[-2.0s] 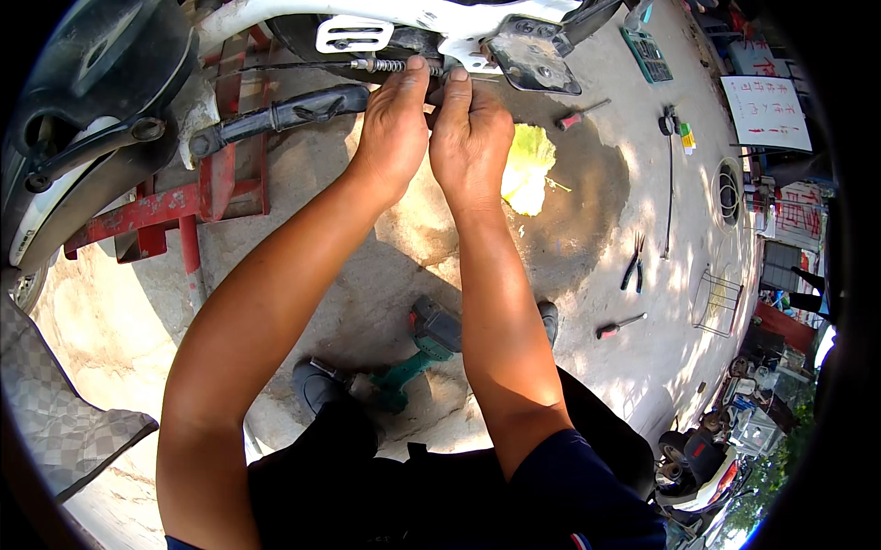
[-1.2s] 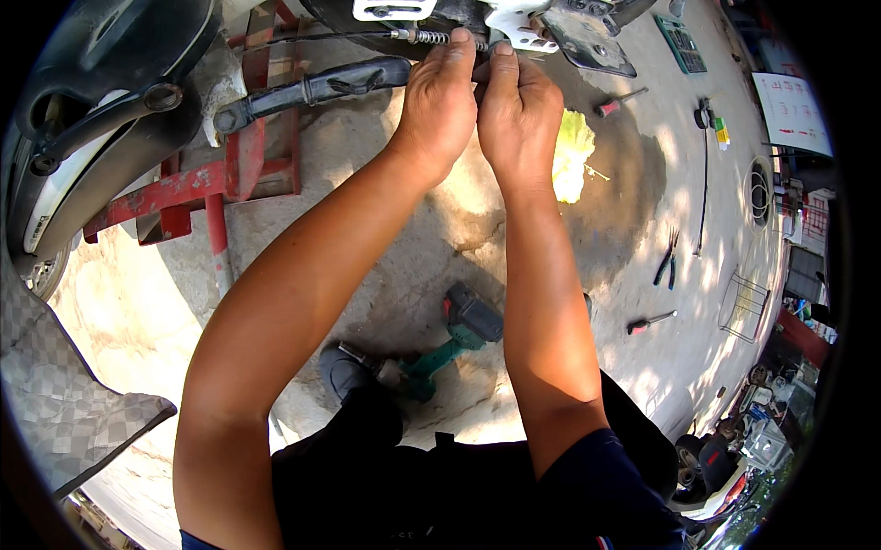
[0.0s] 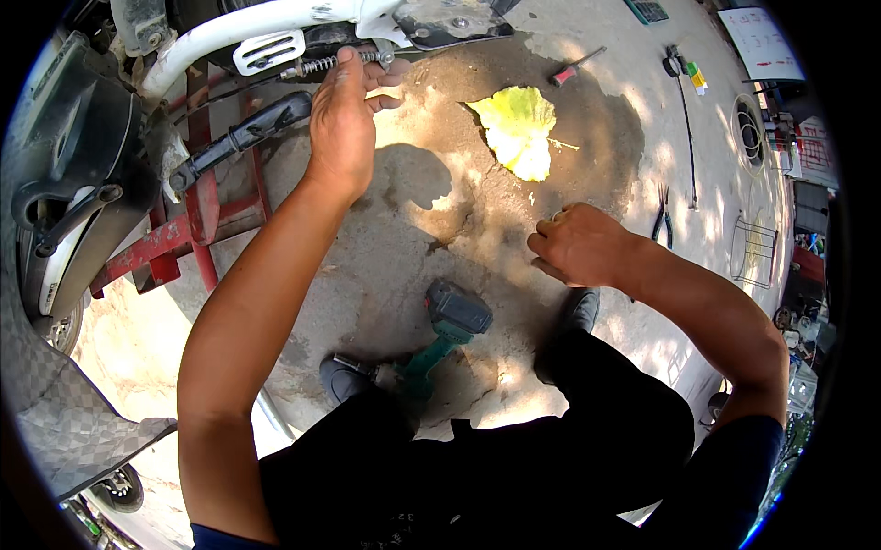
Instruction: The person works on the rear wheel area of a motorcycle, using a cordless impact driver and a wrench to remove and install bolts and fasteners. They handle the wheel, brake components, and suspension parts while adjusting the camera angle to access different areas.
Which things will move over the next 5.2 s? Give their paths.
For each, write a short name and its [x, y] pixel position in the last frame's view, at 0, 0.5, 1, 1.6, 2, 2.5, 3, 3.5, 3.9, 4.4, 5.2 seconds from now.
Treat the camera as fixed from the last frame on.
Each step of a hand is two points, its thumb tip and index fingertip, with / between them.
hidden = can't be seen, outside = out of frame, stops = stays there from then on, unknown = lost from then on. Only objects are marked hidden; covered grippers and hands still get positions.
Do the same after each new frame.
green cordless impact driver: [432, 352] [419, 365] [423, 366] [498, 350] [548, 314] [562, 305] [611, 237] [600, 283] [615, 305] [638, 309] [638, 309]
small dark socket: [347, 362] [347, 362] [363, 350] hidden hidden hidden [370, 273] [399, 220] [589, 240] [630, 232] [714, 229]
left hand: [343, 50]/[389, 63] [359, 274]/[356, 262] [312, 385]/[303, 353] [451, 351]/[452, 323] [501, 303]/[523, 272] [514, 304]/[548, 255] [405, 261]/[411, 241] [417, 235]/[430, 212] [590, 252]/[596, 226] [624, 246]/[629, 204] [624, 89]/[622, 64]
right hand: [543, 259]/[552, 248] [425, 360]/[404, 351] [451, 357]/[411, 350] [549, 368]/[502, 339] [568, 348]/[520, 308] [575, 348]/[536, 309] [609, 272]/[584, 243] [597, 300]/[610, 281] [616, 319]/[630, 303] [636, 233]/[634, 225] [709, 224]/[708, 228]

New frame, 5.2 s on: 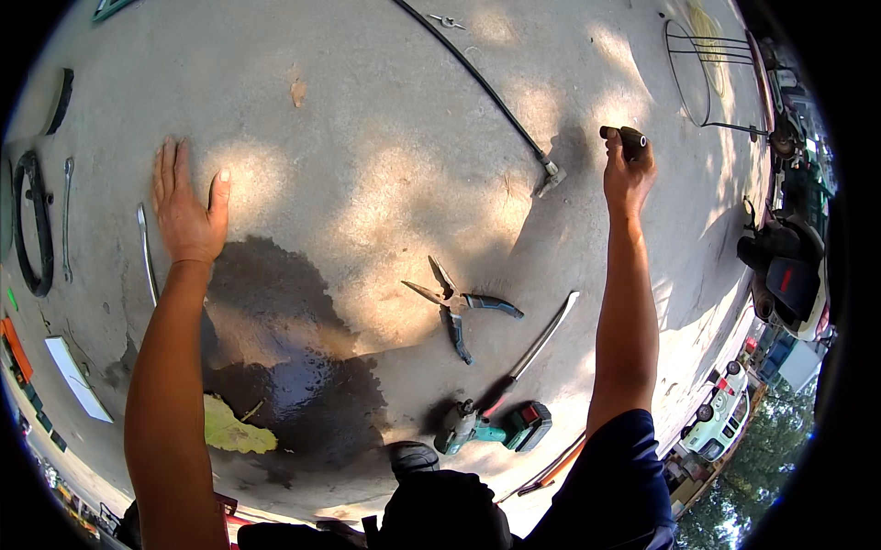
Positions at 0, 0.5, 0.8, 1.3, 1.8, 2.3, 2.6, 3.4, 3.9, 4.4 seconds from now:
green cordless impact driver: [485, 429] [485, 429] [485, 429] [485, 429] [485, 429] [485, 429] [485, 429] [312, 532] [301, 542] [290, 542]
large deep socket: outside outside outside outside [405, 431] [288, 498] [266, 529] outside outside outside
left hand: [222, 170]/[181, 139] [225, 187]/[184, 151] [235, 189]/[193, 155] [238, 188]/[195, 153] [343, 331]/[330, 294] [296, 504]/[287, 491] [277, 532]/[268, 526] outside outside outside
right hand: [606, 129]/[611, 130] [536, 72]/[559, 57] outside [348, 21]/[343, 33] [423, 440]/[426, 430] [529, 387]/[528, 365] [499, 393]/[506, 370] [323, 548]/[302, 548] outside/[281, 544] outside/[302, 547]

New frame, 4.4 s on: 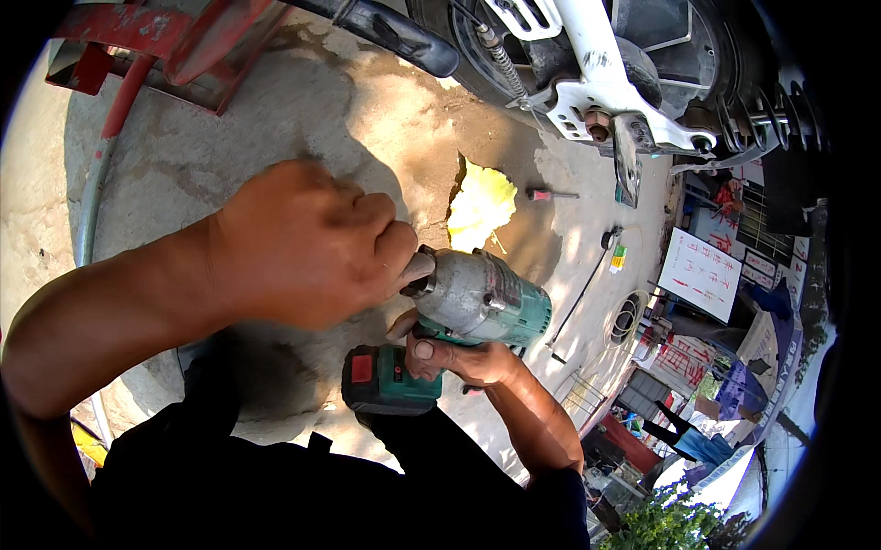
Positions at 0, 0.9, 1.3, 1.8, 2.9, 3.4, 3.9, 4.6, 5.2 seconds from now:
green cordless impact driver: [468, 313] [522, 335] [530, 322] [525, 310] [533, 305] [534, 305] [529, 300] [525, 350] [510, 395]
large deep socket: [416, 268] [558, 218] [582, 188] [584, 177] [578, 171] [577, 171] [576, 171] [488, 276] [493, 367]
left hand: [380, 259]/[349, 246] [516, 139]/[500, 101] [552, 125]/[533, 101] [562, 126]/[543, 97] [548, 117]/[538, 81] [557, 123]/[534, 79] [544, 121]/[530, 81] [505, 150]/[475, 90] [528, 424]/outside
right hand: [413, 352]/[394, 332] [481, 310]/[498, 288] [486, 283]/[512, 262] [483, 260]/[519, 245] [490, 263]/[507, 258] [493, 262]/[510, 254] [492, 261]/[505, 262] [505, 362]/[515, 342] [494, 410]/[500, 393]

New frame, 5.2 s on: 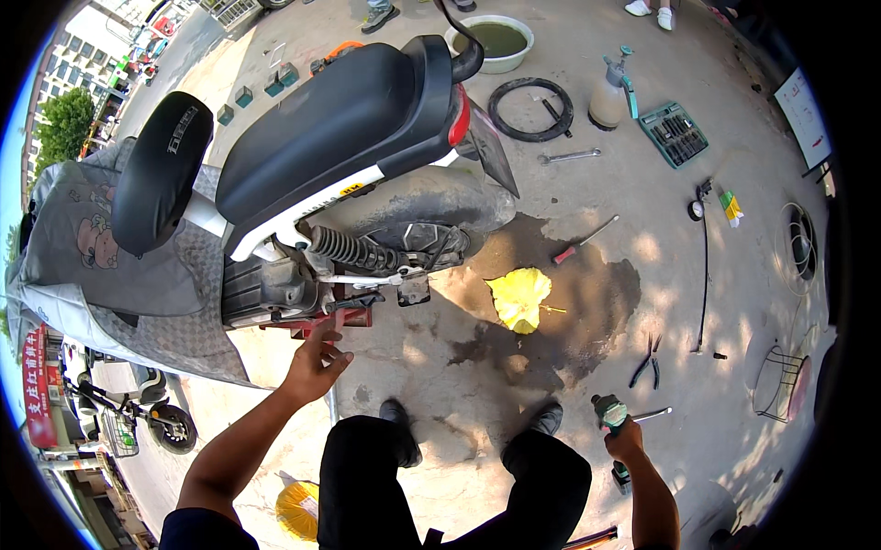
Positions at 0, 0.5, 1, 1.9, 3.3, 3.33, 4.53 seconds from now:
green cordless impact driver: [614, 419] [650, 471] [679, 236] [468, 146] [695, 214] [699, 217] [643, 167]
large deep socket: [597, 400] [625, 332] [649, 228] [438, 182] hidden hidden hidden
left hand: [346, 359]/[333, 322] [269, 130]/[266, 119] [275, 142]/[280, 147] [222, 181]/[216, 198] [207, 211]/[218, 232] [203, 204]/[215, 224] [535, 287]/[526, 288]
right hand: [609, 437]/[619, 421] [657, 488]/[663, 473] [693, 267]/[694, 249] [473, 159]/[469, 165] [707, 230]/[706, 227] [708, 232]/[707, 229] [595, 167]/[581, 158]

